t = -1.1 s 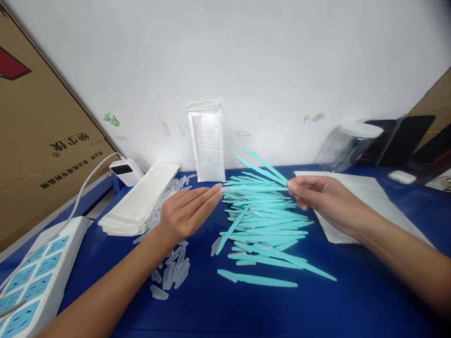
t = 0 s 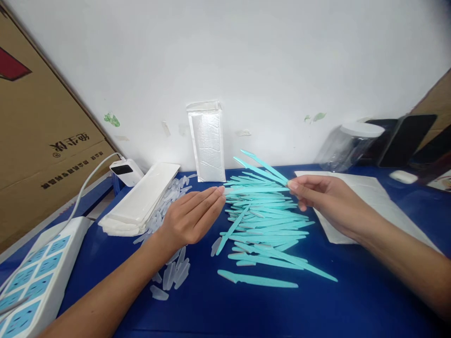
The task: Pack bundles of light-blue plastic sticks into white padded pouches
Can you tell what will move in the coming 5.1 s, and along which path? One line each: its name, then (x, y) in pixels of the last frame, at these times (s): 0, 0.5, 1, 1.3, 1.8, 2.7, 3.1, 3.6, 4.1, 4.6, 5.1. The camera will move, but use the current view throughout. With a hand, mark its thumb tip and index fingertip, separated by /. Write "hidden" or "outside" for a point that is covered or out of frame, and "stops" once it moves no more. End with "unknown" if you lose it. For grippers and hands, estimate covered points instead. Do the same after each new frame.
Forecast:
bundle of light-blue plastic sticks: (263, 173) (262, 174) (256, 179) (259, 174) (258, 179) (260, 177) (260, 177) (256, 187) (254, 191) (253, 196) (260, 179)
small clear plastic cap: hidden hidden hidden hidden (204, 195) (214, 195) (214, 186) (221, 189) (224, 192) (228, 198) hidden
left hand: (219, 207)/(232, 201) (221, 209)/(234, 204) (224, 217)/(234, 213) (219, 197)/(224, 192) (210, 184)/(213, 169) (222, 194)/(222, 193) (214, 186)/(220, 177) (220, 189)/(216, 190) (221, 190)/(220, 191) (227, 197)/(225, 198) (195, 208)/(194, 203)
right hand: (286, 186)/(290, 193) (286, 188)/(289, 194) (284, 195)/(282, 201) (286, 190)/(286, 195) (286, 190)/(286, 196) (288, 189)/(289, 194) (286, 188)/(288, 194) (286, 194)/(288, 198) (284, 196)/(287, 200) (279, 199)/(283, 204) (286, 187)/(290, 193)

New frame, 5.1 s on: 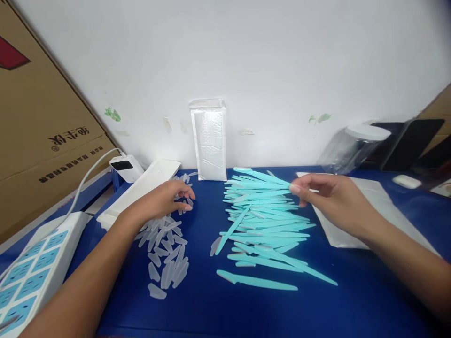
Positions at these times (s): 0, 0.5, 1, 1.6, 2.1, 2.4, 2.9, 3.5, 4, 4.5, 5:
bundle of light-blue plastic sticks: (262, 179) (260, 182) (256, 188) (255, 192) (256, 191) (256, 191) (255, 191) (254, 200) (255, 204) (278, 170) (287, 167)
small clear plastic cap: (187, 204) (208, 190) (218, 185) (220, 185) (220, 184) (222, 187) (222, 188) (229, 194) (230, 198) hidden hidden
left hand: (195, 207)/(194, 201) (209, 191)/(206, 193) (216, 187)/(216, 184) (217, 187)/(217, 184) (216, 189)/(215, 186) (220, 191)/(217, 188) (220, 192)/(217, 189) (224, 196)/(225, 196) (226, 198)/(227, 201) (213, 182)/(211, 177) (220, 191)/(222, 190)
right hand: (289, 188)/(293, 194) (288, 192)/(291, 196) (283, 197)/(288, 201) (282, 199)/(287, 204) (283, 200)/(287, 203) (284, 200)/(287, 204) (284, 200)/(288, 204) (281, 205)/(286, 210) (282, 207)/(286, 213) (300, 172)/(304, 179) (308, 173)/(310, 176)

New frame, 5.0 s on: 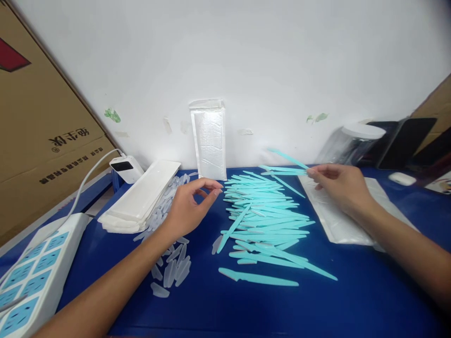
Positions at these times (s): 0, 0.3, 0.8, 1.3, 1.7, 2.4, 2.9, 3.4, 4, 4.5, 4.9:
bundle of light-blue plastic sticks: (286, 166) (286, 162) (246, 191) (233, 201) (231, 200) (230, 202) (224, 194) (239, 205) (241, 207) (272, 180) (284, 169)
left hand: (221, 190)/(222, 189) (223, 192)/(225, 190) (252, 217)/(264, 226) (242, 200)/(250, 202) (237, 195)/(243, 204) (239, 195)/(241, 213) (230, 189)/(233, 200) (247, 203)/(247, 228) (251, 207)/(255, 230) (222, 154)/(201, 146) (226, 159)/(195, 150)
right hand: (307, 171)/(309, 175) (307, 168)/(309, 171) (279, 200)/(277, 205) (264, 218)/(266, 226) (274, 202)/(271, 208) (291, 185)/(300, 195) (295, 190)/(303, 199) (256, 214)/(264, 225) (255, 228)/(248, 227) (274, 197)/(281, 212) (285, 184)/(292, 198)

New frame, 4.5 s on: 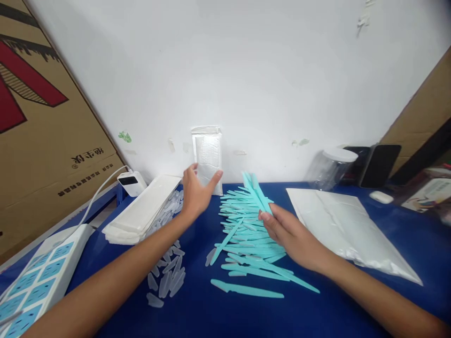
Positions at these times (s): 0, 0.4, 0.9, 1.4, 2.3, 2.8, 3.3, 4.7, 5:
bundle of light-blue plastic sticks: (259, 198) (270, 188) (281, 177) (278, 183) (276, 190) (276, 186) (273, 207) hidden hidden
white padded pouch: (208, 161) (208, 161) (225, 162) (215, 212) (226, 188) (230, 187) (240, 204) (208, 170) (274, 209)
left hand: (218, 174)/(200, 166) (222, 176)/(195, 168) (215, 185)/(203, 165) (209, 206)/(200, 192) (212, 204)/(204, 185) (207, 203)/(203, 191) (210, 209)/(212, 197) (214, 200)/(196, 192) (231, 234)/(216, 210)
right hand: (260, 213)/(267, 227) (270, 201)/(278, 214) (282, 193)/(281, 200) (282, 200)/(281, 206) (291, 209)/(289, 208) (291, 200)/(301, 213) (281, 211)/(290, 220) (279, 207)/(271, 206) (261, 238)/(265, 241)

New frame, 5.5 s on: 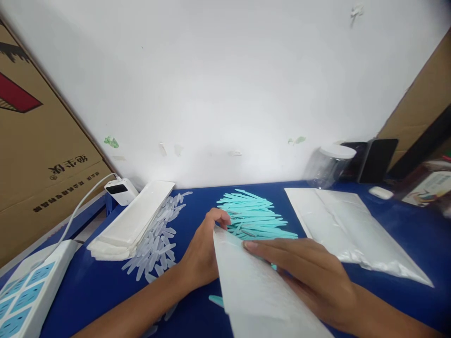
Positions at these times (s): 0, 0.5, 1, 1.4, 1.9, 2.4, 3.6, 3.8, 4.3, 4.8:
white padded pouch: (259, 291) (302, 209) (194, 168) (191, 164) (198, 165) stops
light-blue plastic stick: hidden hidden hidden hidden hidden hidden hidden hidden (281, 238) (261, 229)
small clear plastic cap: (208, 270) (208, 270) (208, 270) (208, 270) (208, 270) (208, 270) (209, 269) (205, 246) (210, 214) (215, 218)
left hand: (238, 253)/(228, 223) (254, 277)/(242, 230) (207, 193)/(202, 187) (200, 182)/(196, 176) (204, 179)/(203, 177) (187, 217)/(177, 216) (211, 275)/(202, 268) (209, 251)/(199, 251) (213, 216)/(211, 216) (219, 217)/(218, 218)
right hand: (273, 272)/(251, 248) (271, 236)/(257, 230) (269, 228)/(256, 215) (274, 218)/(263, 217) (274, 204)/(269, 203) (258, 230)/(246, 225) (252, 227)/(243, 225) (261, 215)/(255, 211) (272, 243)/(279, 240) (268, 229)/(274, 233)

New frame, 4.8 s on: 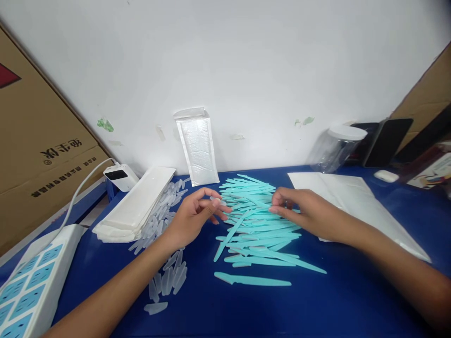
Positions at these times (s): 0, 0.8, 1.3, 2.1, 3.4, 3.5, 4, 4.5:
light-blue plastic stick: (264, 210) (268, 199) (269, 199) (263, 208) (282, 178) (279, 181) (275, 183) (275, 183)
small clear plastic cap: (218, 201) (218, 209) (218, 215) (229, 213) hidden hidden hidden hidden
left hand: (223, 199)/(221, 201) (211, 201)/(219, 199) (216, 213)/(217, 214) (228, 211)/(228, 214) (183, 191)/(179, 192) (182, 192)/(177, 194) (182, 201)/(177, 199) (171, 198)/(167, 200)
right hand: (272, 210)/(277, 214) (272, 199)/(269, 199) (272, 200)/(269, 201) (267, 207)/(265, 210) (288, 181)/(285, 182) (286, 184)/(283, 185) (278, 193)/(282, 196) (283, 212)/(291, 212)

